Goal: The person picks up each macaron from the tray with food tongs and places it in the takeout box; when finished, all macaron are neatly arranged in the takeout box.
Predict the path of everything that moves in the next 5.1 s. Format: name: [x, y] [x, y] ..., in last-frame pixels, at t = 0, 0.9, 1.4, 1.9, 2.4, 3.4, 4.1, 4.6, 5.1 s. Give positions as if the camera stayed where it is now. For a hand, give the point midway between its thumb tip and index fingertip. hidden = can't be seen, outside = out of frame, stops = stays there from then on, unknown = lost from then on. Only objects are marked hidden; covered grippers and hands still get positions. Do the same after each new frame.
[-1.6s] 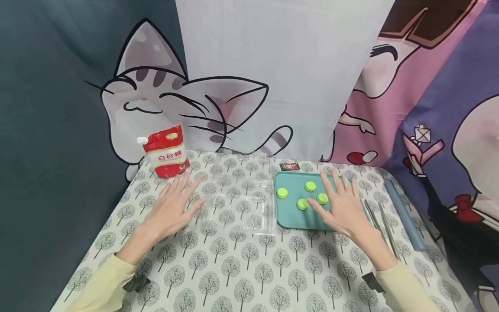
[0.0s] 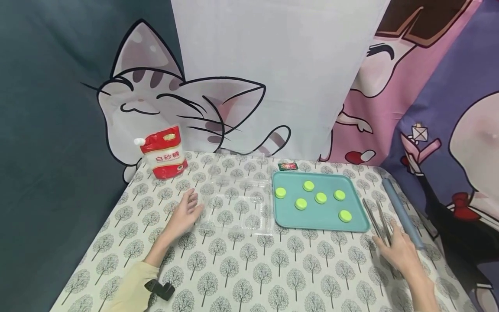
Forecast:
metal food tongs: [381, 225] [383, 223] [380, 218] [365, 222] [363, 231] [356, 207] [321, 189] [288, 184] [255, 193]
green macaron: [345, 216] [345, 216] [345, 216] [345, 216] [345, 216] [337, 188] [302, 173] [269, 172] [238, 184]
right hand: [387, 228] [391, 235] [388, 230] [375, 236] [374, 245] [365, 219] [331, 201] [297, 194] [267, 200]

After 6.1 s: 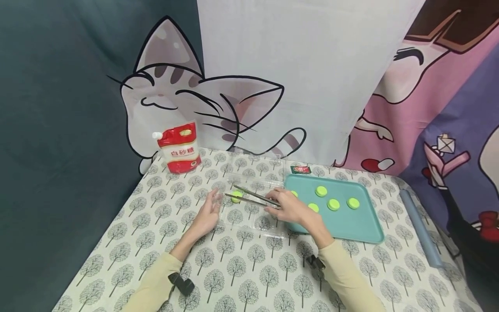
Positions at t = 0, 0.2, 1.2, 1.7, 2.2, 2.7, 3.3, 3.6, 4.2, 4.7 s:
metal food tongs: [255, 198] [262, 196] [320, 197] [349, 204] [369, 213] [372, 219] [371, 225] [373, 225] [366, 212] [350, 203]
green macaron: [353, 203] [353, 203] [353, 203] [353, 203] [353, 203] [353, 203] [353, 203] [354, 202] [345, 187] [327, 177]
right hand: [265, 205] [272, 204] [331, 209] [358, 217] [378, 226] [382, 233] [382, 237] [383, 237] [375, 225] [359, 215]

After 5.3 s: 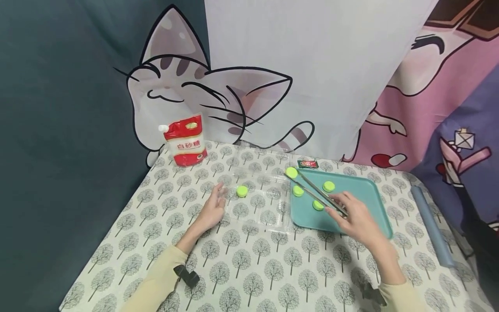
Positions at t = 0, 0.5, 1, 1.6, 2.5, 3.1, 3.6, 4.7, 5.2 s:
metal food tongs: [318, 193] [292, 196] [281, 198] [277, 197] [303, 191] [327, 195] [348, 204] [365, 221] [365, 222]
green macaron: [292, 172] [265, 182] [257, 189] [256, 192] stops
right hand: [328, 205] [302, 206] [292, 206] [287, 206] [312, 204] [337, 209] [357, 217] [375, 233] [374, 233]

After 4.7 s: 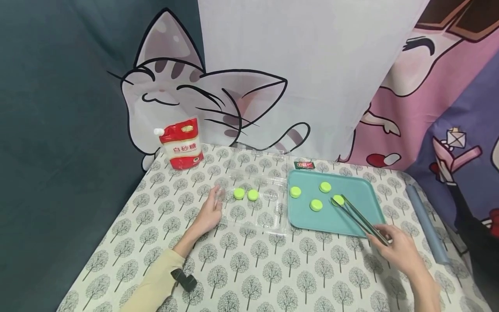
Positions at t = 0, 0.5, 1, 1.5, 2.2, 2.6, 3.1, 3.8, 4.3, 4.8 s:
metal food tongs: [362, 221] [362, 221] [358, 215] [350, 204] [315, 197] [299, 199] [287, 198] [282, 201] [303, 194] [338, 194]
green macaron: [338, 200] [339, 199] [334, 192] [321, 179] [286, 177] [270, 186] [264, 191] [260, 195] stops
right hand: [372, 232] [371, 232] [367, 225] [357, 215] [325, 209] [309, 208] [298, 208] [292, 209] [313, 206] [347, 207]

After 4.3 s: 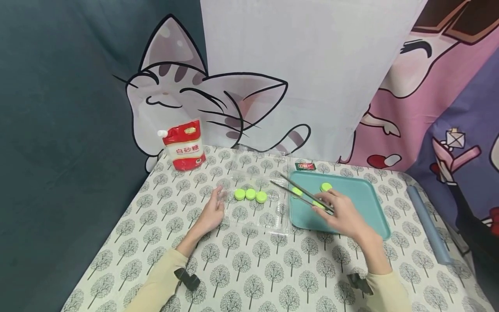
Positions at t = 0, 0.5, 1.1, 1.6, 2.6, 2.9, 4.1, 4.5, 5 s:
metal food tongs: [304, 194] [339, 194] [347, 200] [347, 204] [345, 201] [337, 198] [304, 200] [297, 200] [294, 200]
green macaron: [326, 187] [326, 187] [326, 187] [327, 186] [321, 179] [309, 176] [276, 188] [274, 195] [272, 198]
right hand: [314, 206] [347, 206] [357, 210] [358, 215] [356, 212] [347, 210] [315, 208] [310, 209] [307, 210]

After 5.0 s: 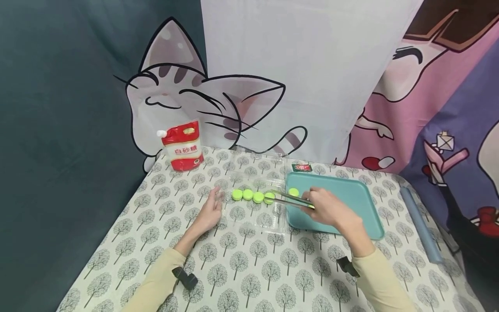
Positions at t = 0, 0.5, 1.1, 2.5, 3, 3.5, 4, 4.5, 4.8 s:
metal food tongs: [291, 199] [308, 198] [338, 207] [343, 216] [332, 204] [314, 198] [293, 201] [270, 200] [263, 203]
green macaron: [311, 207] [311, 207] [311, 207] [316, 196] [303, 182] [285, 178] [264, 186] [244, 189] [237, 196]
right hand: [303, 209] [317, 208] [347, 217] [352, 226] [342, 215] [324, 209] [303, 210] [281, 208] [273, 210]

